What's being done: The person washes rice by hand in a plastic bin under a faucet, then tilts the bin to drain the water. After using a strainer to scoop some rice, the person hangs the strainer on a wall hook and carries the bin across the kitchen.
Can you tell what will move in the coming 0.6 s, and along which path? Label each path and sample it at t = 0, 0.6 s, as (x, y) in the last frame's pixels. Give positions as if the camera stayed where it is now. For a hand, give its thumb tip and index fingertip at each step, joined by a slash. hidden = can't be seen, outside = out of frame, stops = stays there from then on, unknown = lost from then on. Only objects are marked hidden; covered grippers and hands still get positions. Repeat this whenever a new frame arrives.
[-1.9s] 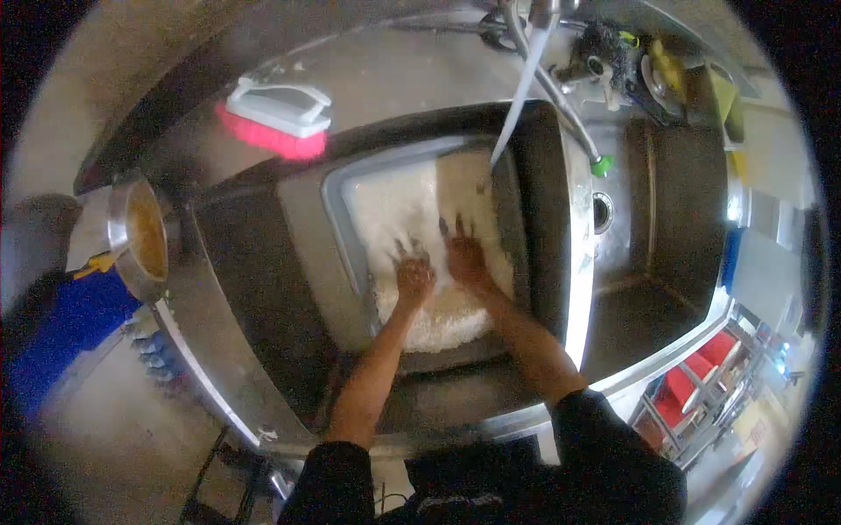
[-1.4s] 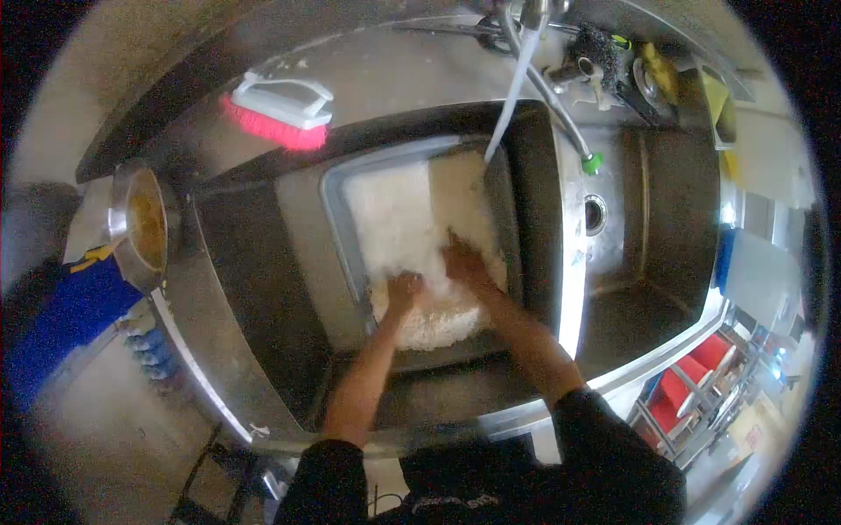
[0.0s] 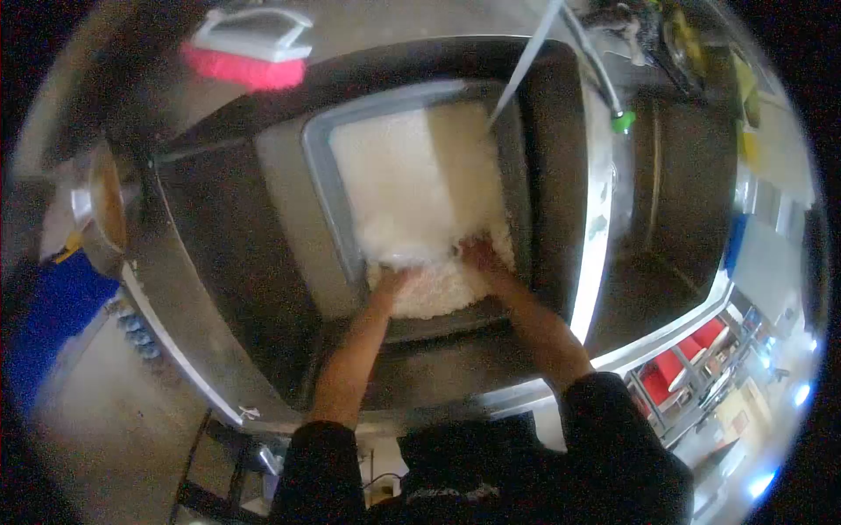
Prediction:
left hand: (424, 258)/(414, 248) (431, 280)/(422, 260)
right hand: (451, 246)/(450, 223) (455, 269)/(457, 244)

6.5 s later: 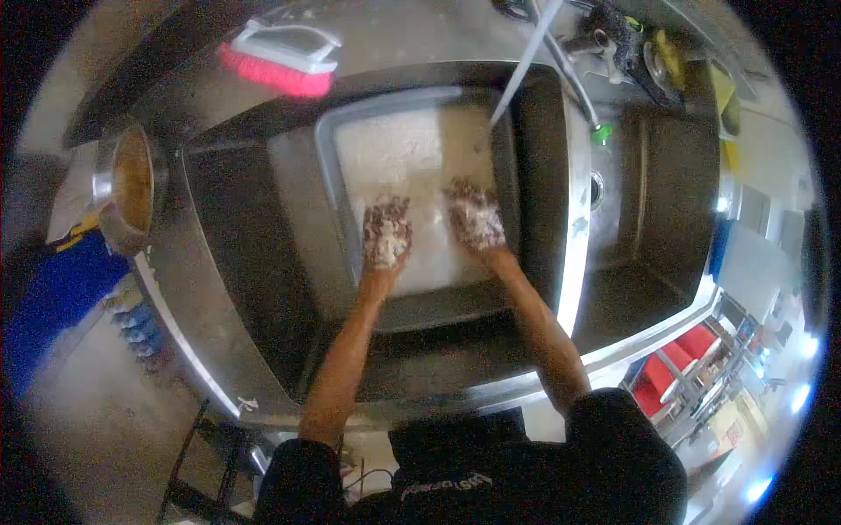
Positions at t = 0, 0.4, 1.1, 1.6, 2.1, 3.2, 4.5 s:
left hand: (407, 223)/(403, 203) (407, 234)/(402, 215) (398, 174)/(389, 157) (397, 161)/(387, 145) (402, 155)/(391, 145) (397, 157)/(381, 128) (415, 236)/(409, 226)
right hand: (452, 204)/(448, 186) (437, 218)/(439, 202) (434, 153)/(435, 136) (437, 141)/(436, 124) (430, 152)/(429, 135) (434, 160)/(434, 135) (439, 198)/(438, 179)

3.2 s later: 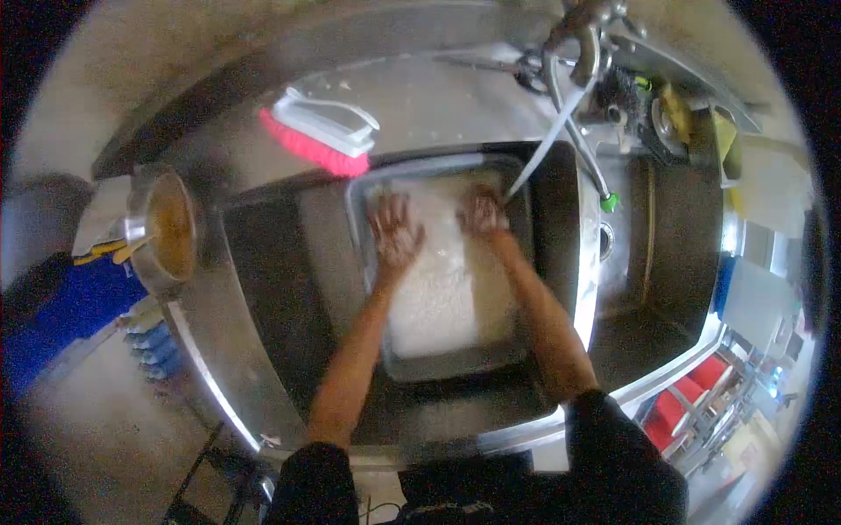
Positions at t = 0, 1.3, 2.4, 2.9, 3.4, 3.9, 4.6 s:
left hand: (422, 221)/(408, 194) (435, 290)/(429, 280) (430, 309)/(419, 291) (435, 254)/(417, 236) (426, 277)/(417, 261) (424, 255)/(415, 241) (425, 319)/(413, 311)
right hand: (456, 222)/(456, 198) (459, 256)/(458, 237) (462, 292)/(464, 264) (456, 295)/(452, 267) (461, 308)/(461, 281) (456, 235)/(457, 208) (463, 304)/(467, 298)

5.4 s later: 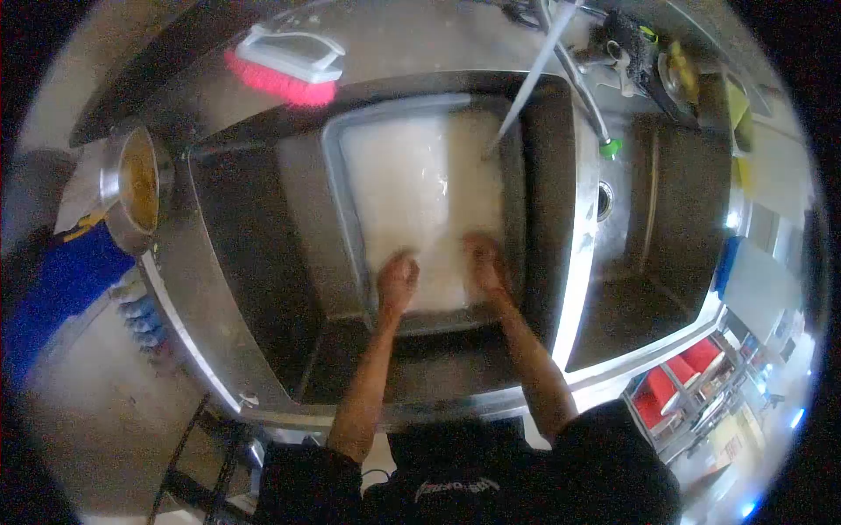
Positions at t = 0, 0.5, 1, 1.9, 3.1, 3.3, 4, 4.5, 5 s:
left hand: (413, 256)/(410, 247) (418, 199)/(410, 187) (407, 178)/(401, 168) (433, 231)/(421, 211) (409, 233)/(402, 220) (417, 221)/(408, 208) (417, 230)/(426, 223) (377, 238)/(418, 222) (422, 248)/(406, 222)
right hand: (462, 243)/(461, 230) (462, 201)/(464, 182) (444, 182)/(448, 161) (446, 209)/(451, 194) (450, 221)/(449, 215) (444, 216)/(441, 211) (473, 230)/(453, 223) (519, 232)/(476, 223) (450, 245)/(461, 221)

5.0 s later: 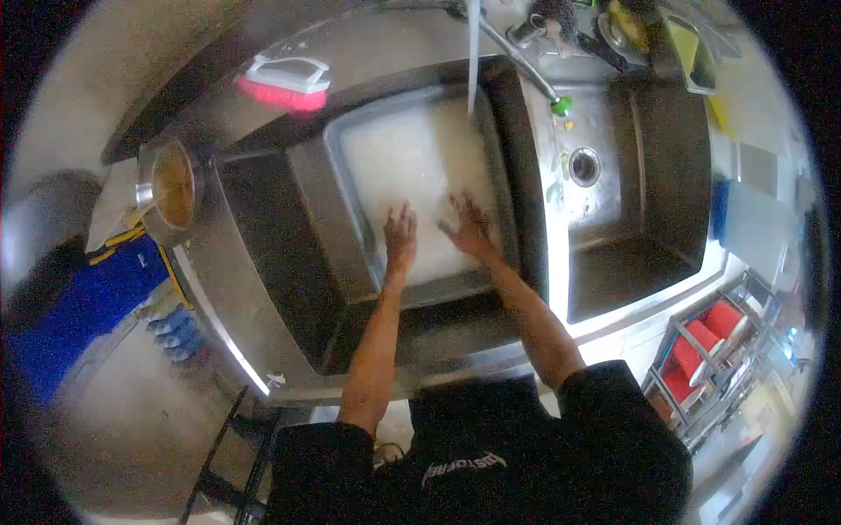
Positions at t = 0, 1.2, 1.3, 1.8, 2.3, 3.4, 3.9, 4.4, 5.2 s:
gray plastic bin of rice: (420, 193) (420, 193) (420, 193) (420, 193) (424, 194) (408, 211) stops
left hand: (419, 220)/(404, 201) (417, 243)/(416, 228) (412, 239)/(404, 211) (396, 278)/(385, 258) (368, 246)/(355, 235) (367, 269)/(359, 263) (371, 269)/(365, 270) (380, 276)/(372, 279) (386, 282)/(379, 285)
right hand: (443, 213)/(451, 193) (456, 231)/(456, 216) (453, 188)/(454, 164) outside (459, 177)/(485, 139) (517, 206)/(506, 202) (516, 201)/(517, 199) (523, 199)/(526, 198) (523, 195)/(526, 194)

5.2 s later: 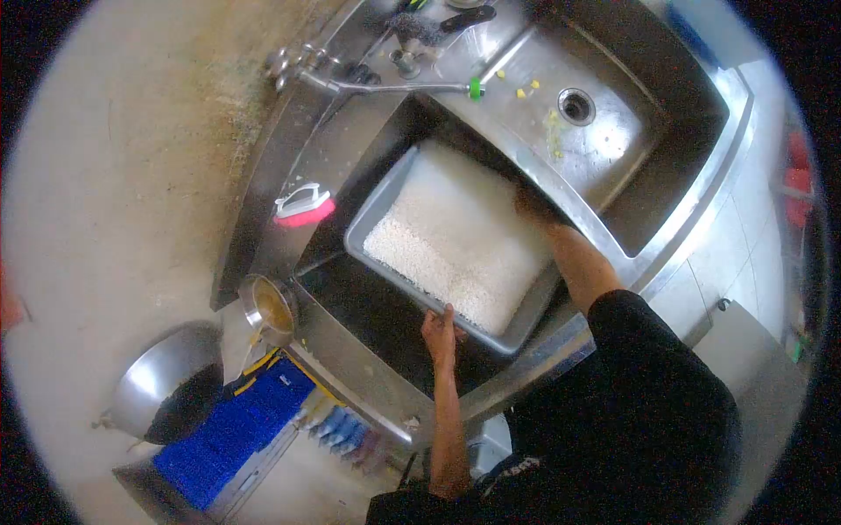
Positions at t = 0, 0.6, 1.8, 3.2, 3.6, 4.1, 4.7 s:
gray plastic bin of rice: (452, 241) (452, 239) (451, 238) (450, 237) (448, 236) (448, 234) (438, 254)
left hand: (450, 304)/(448, 310) (450, 303)/(448, 306) (459, 301)/(451, 310) (463, 294)/(454, 301) (465, 291)/(457, 297) (466, 291)/(458, 296) (397, 292)/(399, 303)
right hand: (527, 170)/(522, 168) (523, 171)/(518, 169) (508, 184)/(499, 185) (500, 187)/(499, 187) (499, 186)/(499, 186) (498, 186)/(497, 187) (483, 199)/(487, 200)

